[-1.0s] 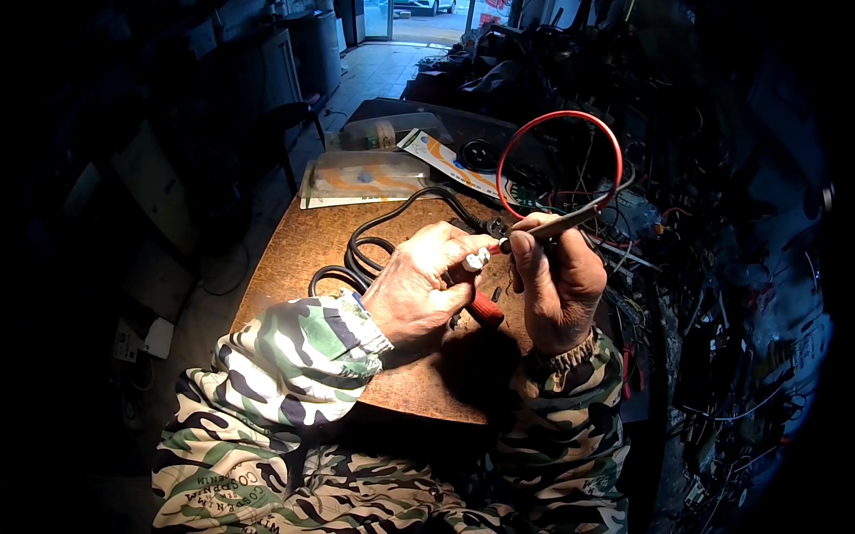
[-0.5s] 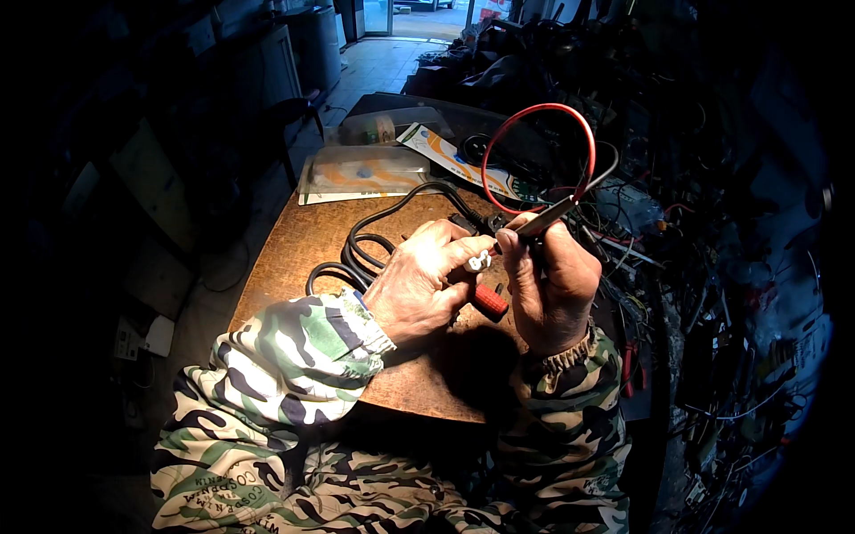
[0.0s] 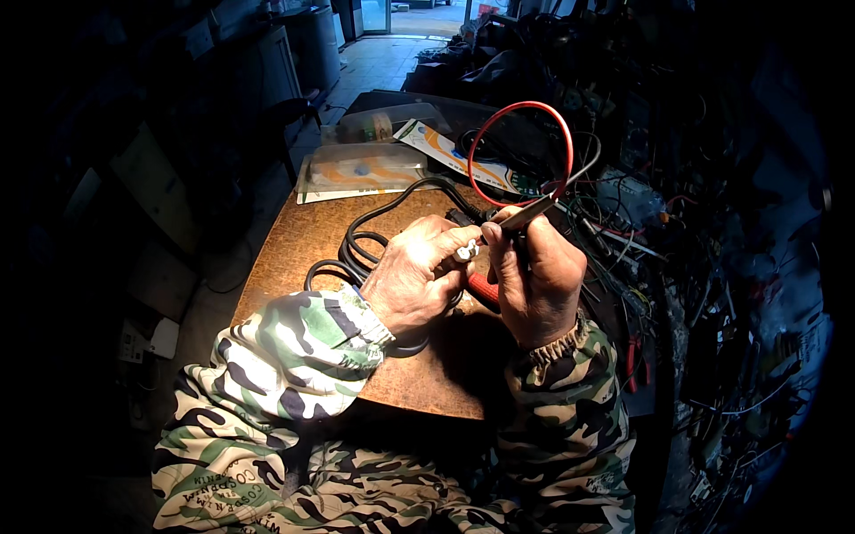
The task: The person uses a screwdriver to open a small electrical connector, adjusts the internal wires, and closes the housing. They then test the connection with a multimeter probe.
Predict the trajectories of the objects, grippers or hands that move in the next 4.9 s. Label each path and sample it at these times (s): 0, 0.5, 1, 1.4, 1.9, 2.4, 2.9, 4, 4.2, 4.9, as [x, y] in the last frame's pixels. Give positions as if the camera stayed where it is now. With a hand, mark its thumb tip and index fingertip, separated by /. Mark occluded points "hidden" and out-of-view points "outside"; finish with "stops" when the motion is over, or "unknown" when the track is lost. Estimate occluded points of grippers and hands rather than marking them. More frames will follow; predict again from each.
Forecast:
multimeter probe with red lead: [524, 215] [515, 192] [501, 177] [435, 144] [443, 147] [446, 146] [453, 148] [464, 152] stops
multimeter probe with black lead: hidden hidden [549, 209] [574, 209] [558, 212] [548, 217] [550, 220] [547, 215] [548, 215] [539, 215]
black power cord with white connector: [465, 252] [457, 246] [462, 260] [425, 274] [430, 276] [429, 278] [435, 279] [433, 286] stops
left hand: [462, 269]/[482, 234] [470, 261]/[485, 230] [455, 222]/[457, 238] [430, 192]/[436, 217] [437, 196]/[442, 223] [438, 198]/[442, 224] [446, 197]/[449, 224] [452, 208]/[451, 233] stops
right hand: [489, 231]/[499, 221] [480, 210]/[488, 216] [516, 185]/[500, 197] [550, 194]/[550, 207] [534, 199]/[527, 193] [523, 208]/[516, 201] [526, 210]/[520, 206] [521, 207]/[512, 203] [521, 205]/[512, 203] [513, 207]/[506, 209]

